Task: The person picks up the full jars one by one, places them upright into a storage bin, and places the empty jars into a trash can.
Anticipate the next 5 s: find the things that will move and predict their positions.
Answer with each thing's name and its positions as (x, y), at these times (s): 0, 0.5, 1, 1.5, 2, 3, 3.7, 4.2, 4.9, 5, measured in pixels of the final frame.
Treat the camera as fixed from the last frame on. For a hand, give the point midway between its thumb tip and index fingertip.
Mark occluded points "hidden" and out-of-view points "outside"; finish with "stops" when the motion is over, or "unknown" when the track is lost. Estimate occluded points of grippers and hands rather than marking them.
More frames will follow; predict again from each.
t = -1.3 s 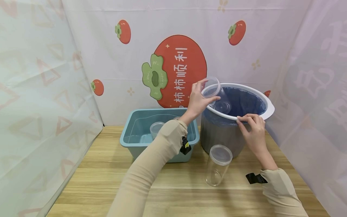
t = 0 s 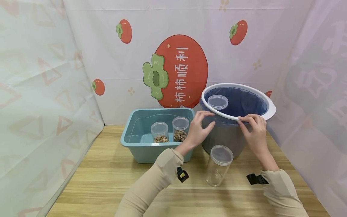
empty clear plastic jar with lid: (219, 166) (219, 166) (219, 166) (219, 166) (219, 166) (215, 163) (210, 154) (206, 142) (201, 115) (201, 110)
left hand: (215, 119) (220, 141) (221, 154) (222, 158) (222, 161) (218, 157) (211, 148) (204, 134) (196, 103) (195, 97)

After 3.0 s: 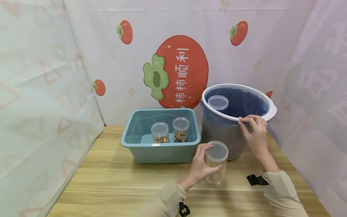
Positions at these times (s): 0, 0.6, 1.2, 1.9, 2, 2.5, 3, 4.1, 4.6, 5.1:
empty clear plastic jar with lid: (216, 163) (210, 154) (206, 142) (202, 115) (201, 110) (208, 91) (219, 86) (219, 93) (222, 108) hidden
left hand: (218, 157) (211, 149) (204, 134) (197, 104) (195, 97) (199, 77) (211, 71) (218, 83) (220, 100) (207, 116)

